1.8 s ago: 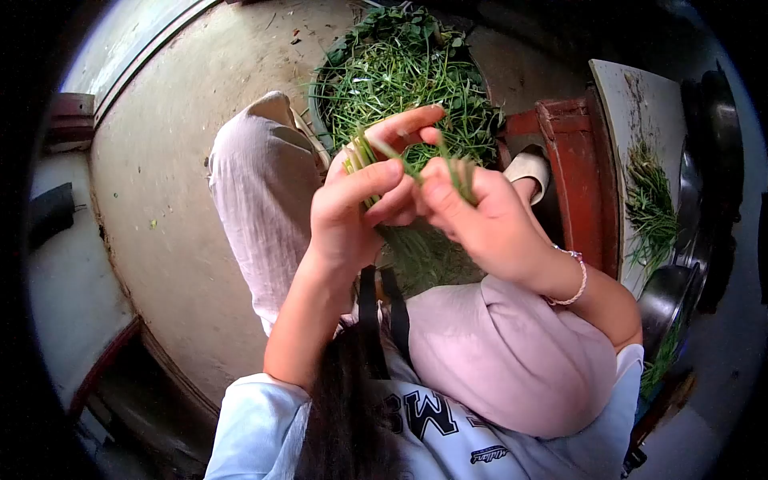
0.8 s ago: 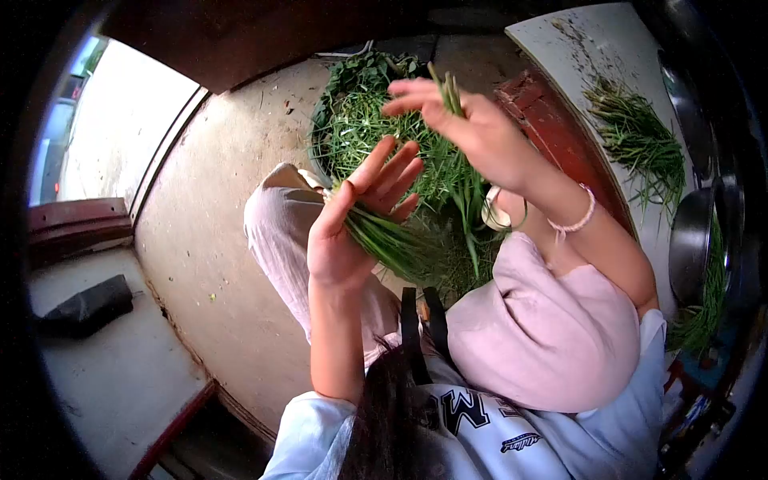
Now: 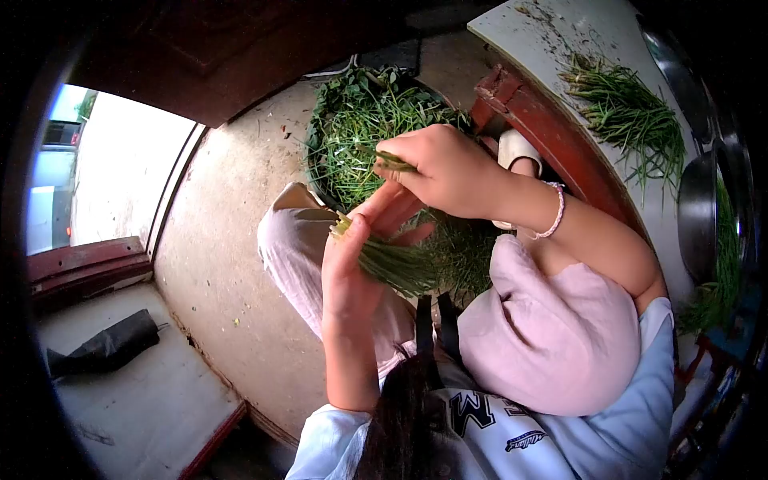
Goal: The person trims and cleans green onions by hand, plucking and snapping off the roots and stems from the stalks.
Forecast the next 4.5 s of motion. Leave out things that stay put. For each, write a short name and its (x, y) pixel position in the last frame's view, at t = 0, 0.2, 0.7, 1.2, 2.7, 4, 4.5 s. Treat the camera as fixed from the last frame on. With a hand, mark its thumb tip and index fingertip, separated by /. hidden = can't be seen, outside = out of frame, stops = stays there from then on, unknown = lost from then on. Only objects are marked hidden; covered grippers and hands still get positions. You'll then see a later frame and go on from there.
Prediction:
thick bunch of trimmed green onions: (386, 259) (383, 259) (363, 252) (364, 254) (358, 212) (386, 234) (393, 230)
small bunch of untrimmed green onions: (402, 164) (426, 120) (419, 156) (422, 158) (365, 175) (394, 203) (396, 202)
left hand: (357, 215)/(396, 179) (353, 219)/(396, 185) (342, 211)/(372, 191) (345, 210)/(372, 188) (385, 178)/(382, 172) (346, 189)/(360, 201) (341, 191)/(355, 195)
right hand: (382, 171)/(398, 165) (395, 132)/(414, 160) (385, 187)/(397, 189) (394, 191)/(398, 192) (387, 192)/(364, 143) (525, 351)/(523, 339) (521, 351)/(517, 340)

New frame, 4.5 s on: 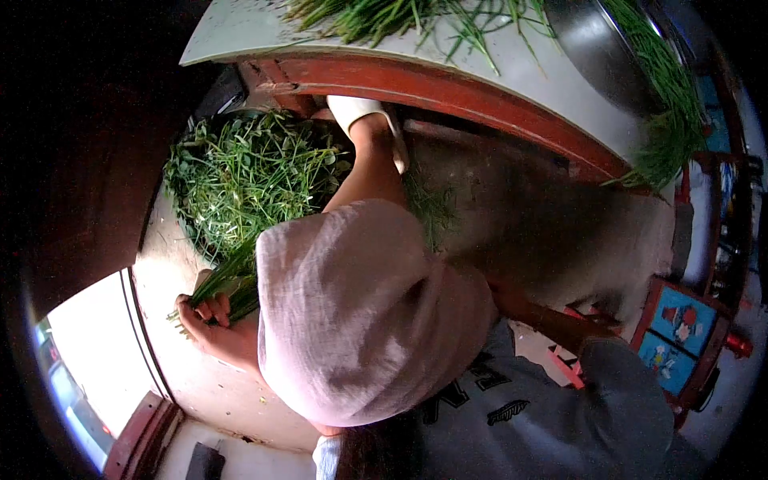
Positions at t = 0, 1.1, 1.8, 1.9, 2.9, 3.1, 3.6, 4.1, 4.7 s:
thick bunch of trimmed green onions: (238, 298) (227, 311) (209, 313) (209, 313) (235, 310) (229, 315) (209, 332) (176, 317) (160, 306)
small bunch of untrimmed green onions: (223, 274) (208, 290) hidden hidden (214, 294) (205, 300) (192, 318) (166, 302) (148, 268)
left hand: (177, 305)/(188, 298) (173, 319)/(183, 310) (178, 323)/(186, 313) (178, 322)/(186, 312) (176, 330)/(181, 320) (172, 332)/(177, 323) (167, 339)/(172, 333) (170, 300)/(177, 292) (157, 285)/(149, 271)
right hand: (478, 291)/(470, 281) (466, 298)/(461, 287) (468, 344)/(463, 335) (475, 342)/(469, 335) (461, 289)/(441, 253) (451, 281)/(441, 247) (433, 241)/(430, 220) (255, 218)/(255, 177) (159, 284)/(161, 280)

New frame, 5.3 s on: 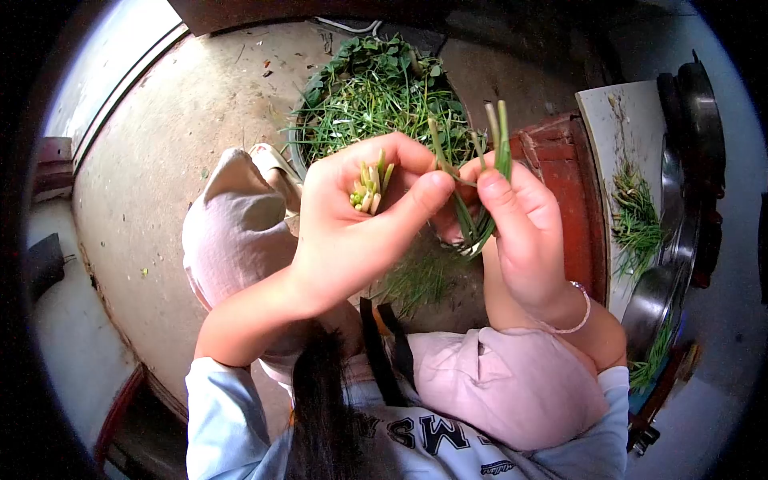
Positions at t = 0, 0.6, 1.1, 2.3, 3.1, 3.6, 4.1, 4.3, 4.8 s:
thick bunch of trimmed green onions: (371, 188) (377, 180) (383, 179) (376, 177) (405, 221) (352, 260) (342, 221) (309, 156) (394, 180)
small bunch of untrimmed green onions: (494, 168) (584, 164) (505, 198) (519, 197) (480, 233) (425, 255) (456, 221) (469, 211) (484, 198)
left hand: (453, 179)/(448, 181) (440, 181)/(429, 196) (423, 162)/(413, 167) (450, 179)/(437, 181) (440, 240)/(419, 237) (386, 260)/(378, 261) (377, 201)/(374, 207) (354, 141)/(359, 144) (392, 181)/(409, 158)
right hand: (492, 169)/(459, 176) (593, 145)/(575, 135) (457, 211)/(457, 206) (471, 200)/(478, 189) (448, 257)/(451, 250) (404, 281)/(409, 277) (425, 240)/(425, 244) (443, 230)/(441, 237) (465, 207)/(452, 210)

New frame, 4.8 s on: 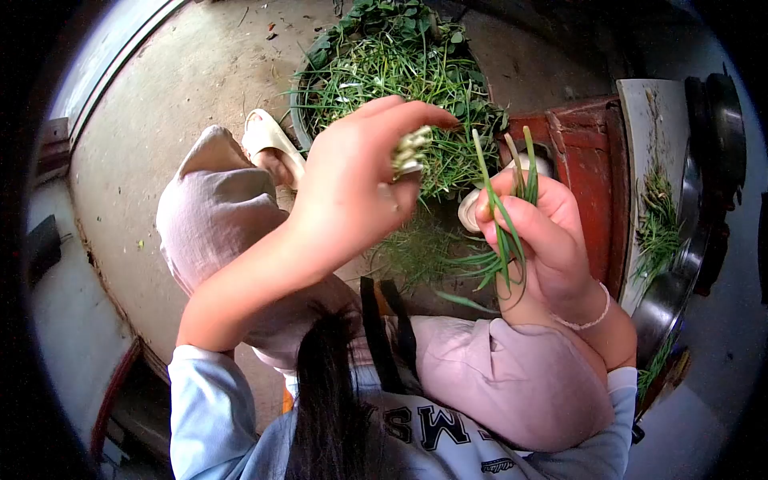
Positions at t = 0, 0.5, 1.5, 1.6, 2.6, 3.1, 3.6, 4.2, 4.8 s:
thick bunch of trimmed green onions: (410, 156) (391, 175) (372, 153) (378, 155) (372, 153) (373, 149) (285, 83) (381, 163) (374, 155)
small bunch of untrimmed green onions: (526, 192) (505, 195) (504, 162) (506, 162) (540, 170) (523, 168) (529, 164) (527, 172) (528, 181)
left hand: (408, 157)/(430, 130) (459, 208)/(474, 136) (428, 136)/(449, 145) (456, 172)/(450, 157) (437, 124)/(437, 127) (453, 167)/(438, 167) (342, 48)/(338, 52) (459, 184)/(450, 173) (465, 170)/(452, 174)
right hand: (502, 201)/(483, 201) (459, 202)/(456, 189) (485, 186)/(486, 168) (484, 186)/(486, 167) (491, 181)/(491, 170) (476, 181)/(477, 192) (491, 184)/(485, 196) (472, 189)/(479, 199) (467, 197)/(479, 196)

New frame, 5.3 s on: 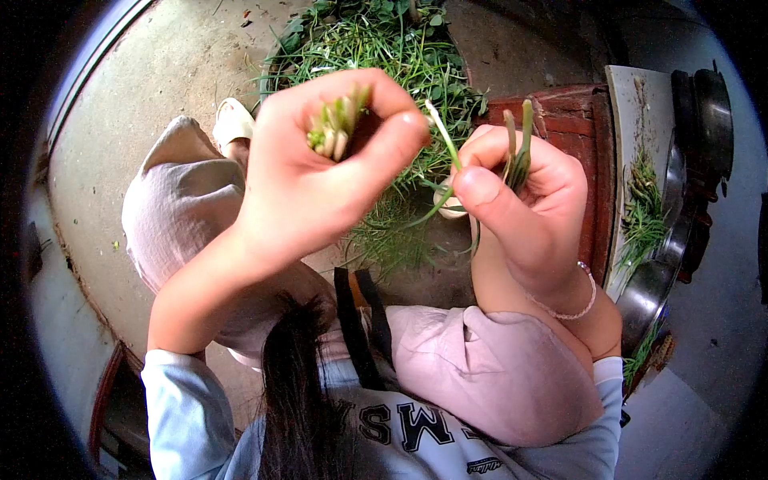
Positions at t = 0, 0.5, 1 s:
thick bunch of trimmed green onions: (337, 127) (342, 122) (362, 165)
small bunch of untrimmed green onions: (517, 162) (514, 145) (463, 146)
left hand: (415, 120)/(401, 138) (443, 137)/(438, 93) (367, 55)/(432, 76)
right hand: (459, 175)/(464, 190) (476, 154)/(452, 163) (470, 137)/(439, 133)

